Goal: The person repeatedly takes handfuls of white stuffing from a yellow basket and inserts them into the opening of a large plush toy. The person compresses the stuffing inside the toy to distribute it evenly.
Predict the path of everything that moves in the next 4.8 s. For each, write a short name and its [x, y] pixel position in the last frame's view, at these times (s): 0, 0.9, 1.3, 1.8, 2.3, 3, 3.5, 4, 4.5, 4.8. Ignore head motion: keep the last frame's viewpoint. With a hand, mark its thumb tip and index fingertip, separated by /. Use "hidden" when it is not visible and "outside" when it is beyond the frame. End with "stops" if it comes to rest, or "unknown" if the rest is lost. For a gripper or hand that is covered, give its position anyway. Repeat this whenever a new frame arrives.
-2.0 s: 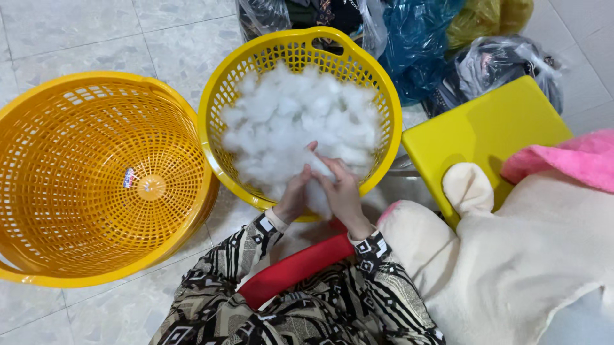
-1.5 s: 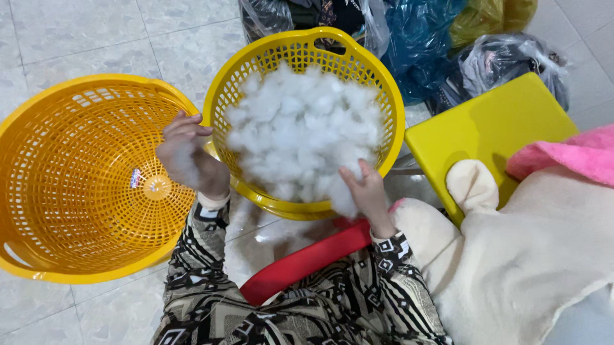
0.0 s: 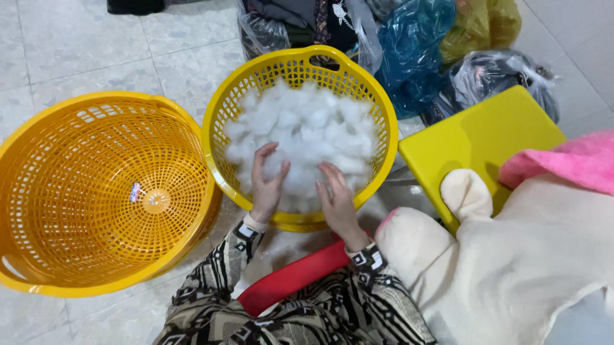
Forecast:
handful of white stuffing: [299, 177] [367, 175] [334, 165] [324, 171] [270, 166] [345, 173] [335, 169] [411, 144] hidden hidden
left hand: [290, 159]/[279, 144] [326, 122]/[308, 86] [339, 183]/[341, 150] [305, 181]/[316, 171] [287, 167]/[281, 152] [200, 134]/[210, 116] [329, 177]/[322, 154] [292, 173]/[288, 135] [330, 167]/[340, 123] [326, 168]/[325, 134]
right hand: [316, 182]/[322, 159] [362, 171]/[376, 154] [349, 175]/[351, 157] [366, 164]/[359, 156] [347, 169]/[354, 140] [340, 182]/[343, 186] [339, 177]/[341, 173] [412, 149]/[418, 141] [335, 159]/[349, 133] [340, 169]/[350, 150]

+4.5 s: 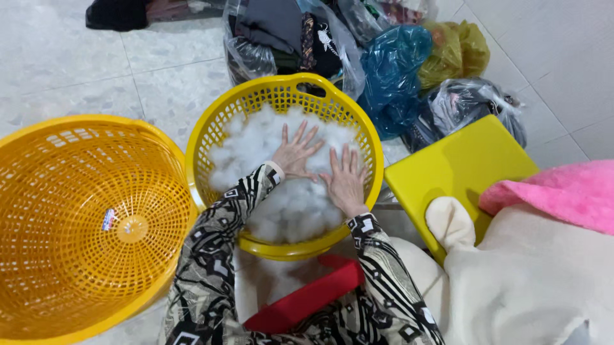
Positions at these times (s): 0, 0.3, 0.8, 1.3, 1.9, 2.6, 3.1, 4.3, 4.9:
cream plush toy with pink hat: [523, 273] [523, 273] [523, 273] [540, 293] [539, 280] [522, 278] [522, 282] [487, 258] [495, 264]
handful of white stuffing: hidden hidden hidden hidden hidden outside [602, 324] [549, 293] [525, 108]
left hand: [315, 187]/[323, 143] [311, 187]/[309, 153] [419, 216]/[443, 167] outside/[542, 314] outside/[514, 292] outside/[533, 304] outside/[596, 289] [545, 288]/[552, 276] [517, 119]/[509, 73]
right hand: [320, 179]/[334, 153] [326, 188]/[334, 169] outside [548, 334]/[554, 315] outside/[607, 326] outside [568, 337]/outside [483, 293]/[540, 273] [524, 323]/[532, 314]

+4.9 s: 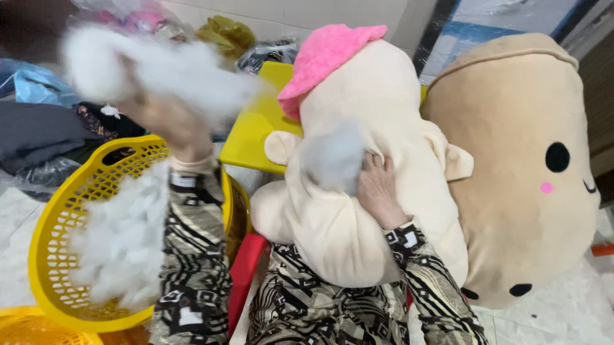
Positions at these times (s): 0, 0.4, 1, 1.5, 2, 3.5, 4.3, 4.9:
cream plush toy with pink hat: [365, 158] [375, 143] stops
handful of white stuffing: [158, 72] [146, 174] [160, 236] [135, 251] [157, 223] [166, 213] [81, 178] hidden
left hand: [159, 81]/[120, 62] [137, 170]/[133, 162] [168, 240]/[168, 243] [116, 246]/[119, 246] [137, 221]/[136, 218] [173, 225]/[172, 209] [116, 197]/[92, 176] [196, 170]/[169, 139]
right hand: [360, 180]/[361, 171] [309, 156]/[304, 122] [131, 162]/[128, 169] [187, 220]/[180, 197] [167, 227]/[153, 205] [191, 134]/[190, 137] [204, 212]/[187, 188] [208, 246]/[180, 213]

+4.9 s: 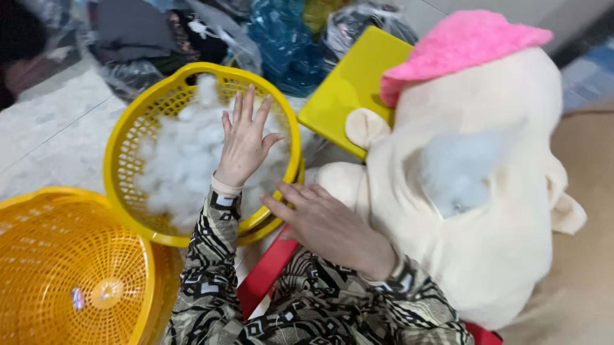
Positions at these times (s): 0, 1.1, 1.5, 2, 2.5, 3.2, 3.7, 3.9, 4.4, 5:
cream plush toy with pink hat: [465, 172] [451, 159] [449, 161] [463, 160] stops
handful of white stuffing: [460, 163] [516, 176] outside [296, 137] [299, 153] [250, 184] [211, 195] [216, 189] [226, 167] [237, 180]
left hand: [284, 142]/[269, 102] [486, 205]/[504, 150] [449, 196]/[447, 132] [306, 153]/[286, 110] [133, 143]/[114, 125] [259, 186]/[250, 166] [218, 193]/[215, 185] [219, 190]/[206, 179] [235, 176]/[194, 151] [227, 187]/[224, 166]
right hand: [289, 232]/[273, 192] [523, 181]/[522, 171] outside [292, 152]/[293, 118] [294, 153]/[296, 149] [245, 166]/[241, 161] [265, 118]/[270, 94] [259, 163]/[249, 139] [232, 166]/[229, 161] [253, 113]/[247, 93]

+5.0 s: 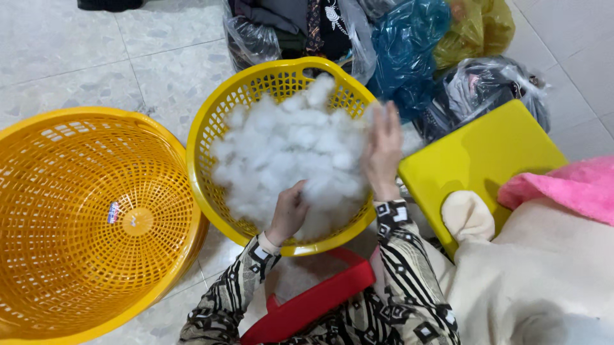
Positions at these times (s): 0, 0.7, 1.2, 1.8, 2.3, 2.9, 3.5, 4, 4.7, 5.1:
cream plush toy with pink hat: [532, 268] [532, 268] [532, 268] [532, 268] outside [552, 317] outside [564, 305] stops
handful of white stuffing: [317, 195] [328, 189] hidden hidden hidden hidden hidden hidden hidden hidden
handful of white stuffing: hidden hidden hidden outside outside [556, 331] [458, 241] [357, 219] [245, 177] [314, 190]
left hand: [307, 200]/[315, 179] [314, 187]/[321, 175] [299, 122]/[302, 104] [374, 193]/[378, 152] outside [565, 300]/[567, 314] [454, 192]/[468, 198] [371, 236]/[374, 196] [261, 169]/[260, 159] [290, 177]/[310, 165]
right hand: [370, 140]/[377, 118] [328, 205]/[328, 183] [352, 185]/[355, 159] [370, 284]/[380, 243] outside [500, 325]/[503, 313] outside [366, 231]/[375, 209] [451, 197]/[453, 188] [326, 205]/[342, 171]

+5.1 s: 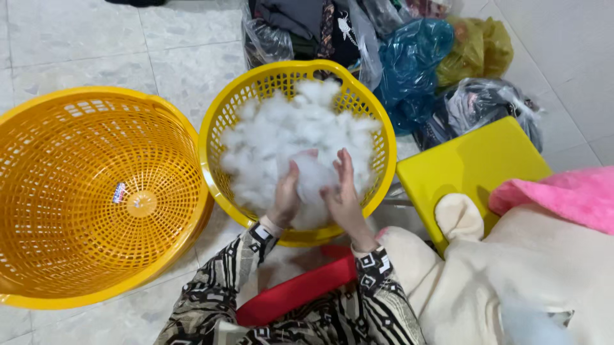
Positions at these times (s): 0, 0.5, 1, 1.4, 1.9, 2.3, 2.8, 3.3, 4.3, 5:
handful of white stuffing: [312, 177] [327, 190] [352, 197] [358, 198] [351, 186] [349, 193] [297, 164] [316, 177] [337, 188] [345, 201]
left hand: [291, 163]/[309, 155] [319, 178]/[326, 170] [254, 100]/[253, 85] [320, 128]/[302, 101] [352, 211]/[344, 165] [341, 197]/[339, 196] [308, 179]/[300, 162] [314, 181]/[314, 164] [267, 180]/[245, 141] [244, 159]/[242, 141]
right hand: [322, 191]/[338, 161] [322, 200]/[327, 180] [353, 189]/[354, 184] [360, 193]/[364, 182] [355, 192]/[366, 178] [367, 180]/[368, 180] [357, 185]/[361, 164] [323, 184]/[325, 175] [332, 195]/[347, 172] [346, 193]/[349, 184]

